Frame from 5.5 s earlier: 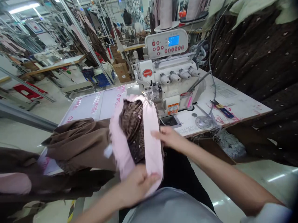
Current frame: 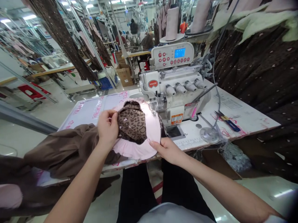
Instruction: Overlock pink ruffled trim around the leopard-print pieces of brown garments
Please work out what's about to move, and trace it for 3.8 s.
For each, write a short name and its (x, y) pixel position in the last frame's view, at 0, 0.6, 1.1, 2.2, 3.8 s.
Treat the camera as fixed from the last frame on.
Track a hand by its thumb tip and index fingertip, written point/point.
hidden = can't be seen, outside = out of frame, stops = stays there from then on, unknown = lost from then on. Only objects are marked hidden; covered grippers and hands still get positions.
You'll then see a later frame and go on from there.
brown leopard-print pants with pink waistband: (102, 142) (110, 169) (104, 168) (105, 143) (87, 148)
blue and yellow thread snips: (229, 122) (229, 122) (229, 122) (229, 122) (178, 126)
left hand: (117, 117)/(118, 119) outside (141, 152)/(140, 153) (125, 108)/(123, 115) (133, 131)/(138, 123)
right hand: (150, 144)/(160, 154) (154, 197)/(159, 209) (154, 208)/(166, 218) (151, 137)/(161, 149) (174, 128)/(170, 118)

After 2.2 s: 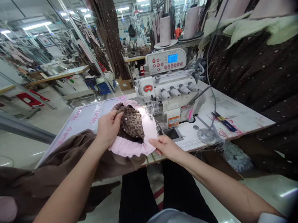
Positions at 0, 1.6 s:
brown leopard-print pants with pink waistband: (102, 149) (85, 154)
blue and yellow thread snips: (224, 122) (174, 129)
left hand: (122, 113)/(121, 119) (130, 135)/(136, 127)
right hand: (149, 140)/(159, 153) (170, 131)/(167, 120)

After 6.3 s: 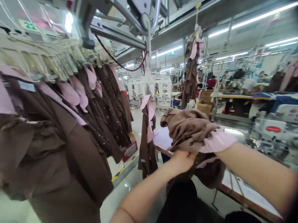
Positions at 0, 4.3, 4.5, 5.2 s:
brown leopard-print pants with pink waistband: (196, 139) (203, 53) stops

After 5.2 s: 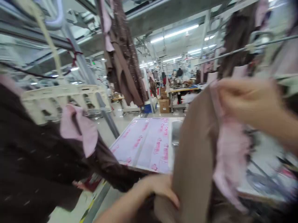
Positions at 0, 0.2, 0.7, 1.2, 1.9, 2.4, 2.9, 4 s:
brown leopard-print pants with pink waistband: (205, 155) (186, 176) (144, 145) (145, 140) (140, 137) (143, 141) (154, 140) (158, 136)
left hand: outside/(177, 210) (163, 193)/(157, 187) (168, 150)/(166, 151) (152, 139)/(150, 143) (157, 144)/(160, 144) (152, 142)/(154, 141) (185, 129)/(185, 131) (184, 129)/(183, 126)

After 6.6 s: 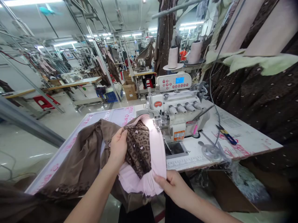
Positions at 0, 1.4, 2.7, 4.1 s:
brown leopard-print pants with pink waistband: (107, 161) (105, 174) (116, 164) (117, 164)
right hand: (155, 177)/(158, 189) (153, 197)/(161, 209) (162, 181)/(168, 191) (168, 178)/(171, 185)

